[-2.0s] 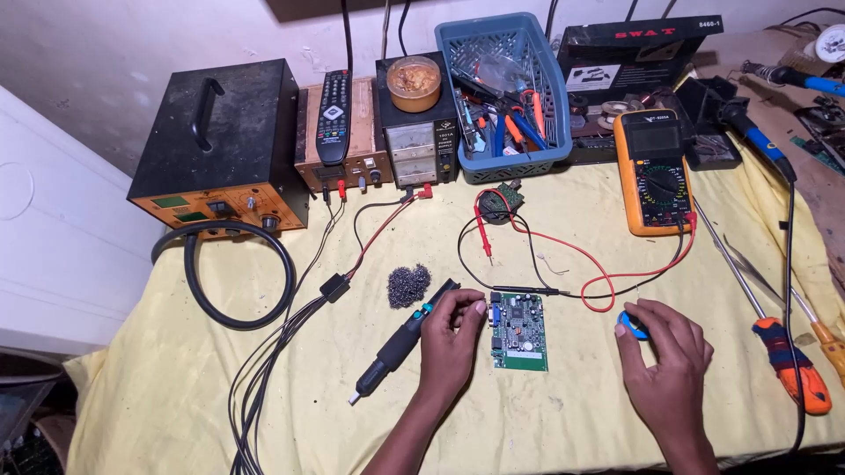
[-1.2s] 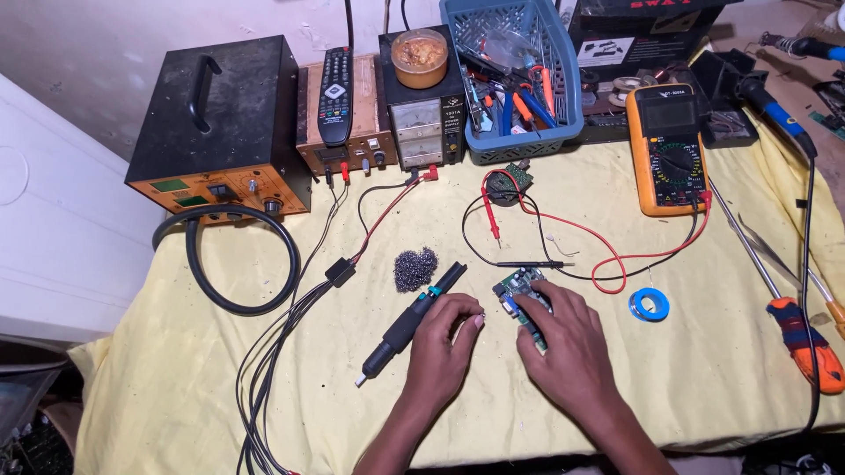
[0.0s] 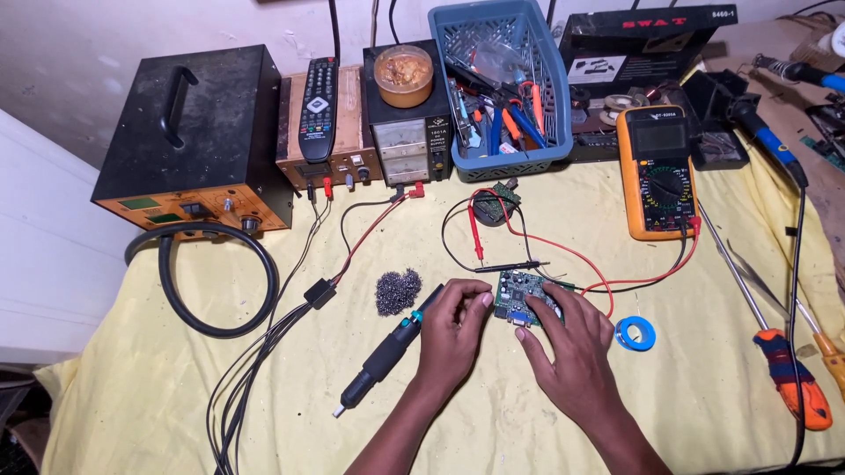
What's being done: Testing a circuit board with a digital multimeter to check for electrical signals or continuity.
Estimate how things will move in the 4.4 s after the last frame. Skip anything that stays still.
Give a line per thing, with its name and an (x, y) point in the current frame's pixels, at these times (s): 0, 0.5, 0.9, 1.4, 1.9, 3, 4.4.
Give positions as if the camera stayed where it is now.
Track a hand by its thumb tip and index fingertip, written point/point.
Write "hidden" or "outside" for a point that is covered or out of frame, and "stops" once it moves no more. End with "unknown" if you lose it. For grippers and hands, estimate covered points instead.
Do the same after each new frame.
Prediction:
red multimeter probe: (475, 235) (475, 235) (475, 235) (475, 235) (475, 235) (475, 235) (533, 315)
black multimeter probe: (508, 267) (508, 267) (508, 267) (508, 267) (508, 267) (502, 268) (559, 332)
left hand: (488, 296)/(490, 293) (486, 324)/(491, 321) (482, 330)/(491, 326) (486, 332)/(490, 329) (486, 331)/(491, 329) (483, 331)/(488, 329) (482, 321)/(490, 314)
right hand: (521, 333)/(525, 302) (526, 329)/(529, 302) (525, 331)/(528, 302) (532, 333)/(528, 303) (591, 259)/(609, 223) (498, 275)/(495, 266) (536, 335)/(532, 328)

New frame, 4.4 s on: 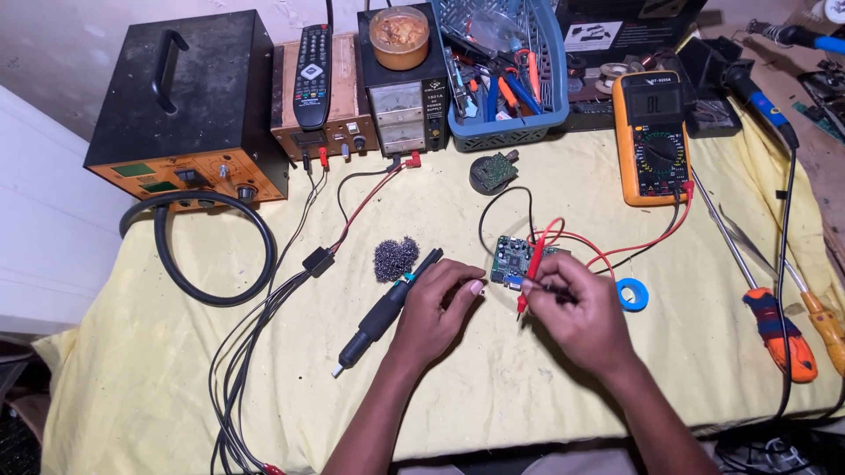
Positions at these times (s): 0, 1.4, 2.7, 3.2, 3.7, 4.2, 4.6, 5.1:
red multimeter probe: (531, 274) (460, 295) (443, 298) stops
black multimeter probe: (556, 290) (542, 308) (519, 298) (498, 286) (491, 284) (508, 281) (501, 289) (518, 279)
left hand: (480, 281)/(489, 275) (476, 305)/(479, 295) (459, 292)/(466, 282) (454, 286)/(466, 282) (458, 286)/(460, 272) (463, 286)/(470, 283) (462, 289)/(468, 289) (466, 292)/(467, 283)
right hand: (534, 294)/(530, 287) (519, 305)/(504, 274) (506, 307)/(505, 306) (488, 289)/(489, 295) (488, 284)/(479, 287) (503, 282)/(493, 287) (500, 290)/(488, 293) (501, 279)/(490, 255)

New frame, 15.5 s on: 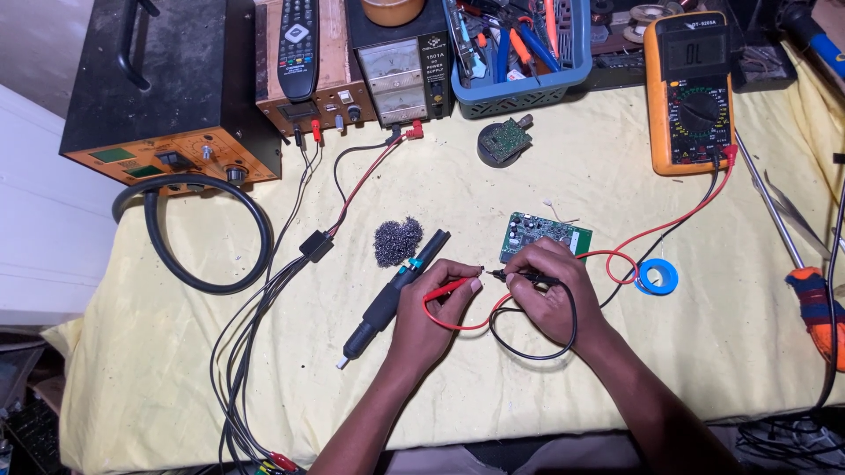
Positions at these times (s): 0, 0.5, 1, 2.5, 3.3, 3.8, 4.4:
red multimeter probe: (448, 288) (449, 288) (449, 287) (486, 326) (599, 250) (543, 267) (532, 271)
black multimeter probe: (526, 276) (527, 276) (527, 277) (479, 286) (401, 315) (437, 284) (446, 283)
left hand: (479, 284)/(478, 275) (479, 284)/(478, 275) (479, 284)/(479, 274) (504, 319)/(502, 306) (417, 302)/(415, 307) (463, 284)/(462, 271) (469, 284)/(469, 274)
right hand: (509, 275)/(505, 275) (509, 276)/(505, 275) (508, 275)/(505, 276) (484, 321)/(482, 300) (585, 248)/(583, 236) (522, 264)/(518, 256) (513, 263)/(509, 273)

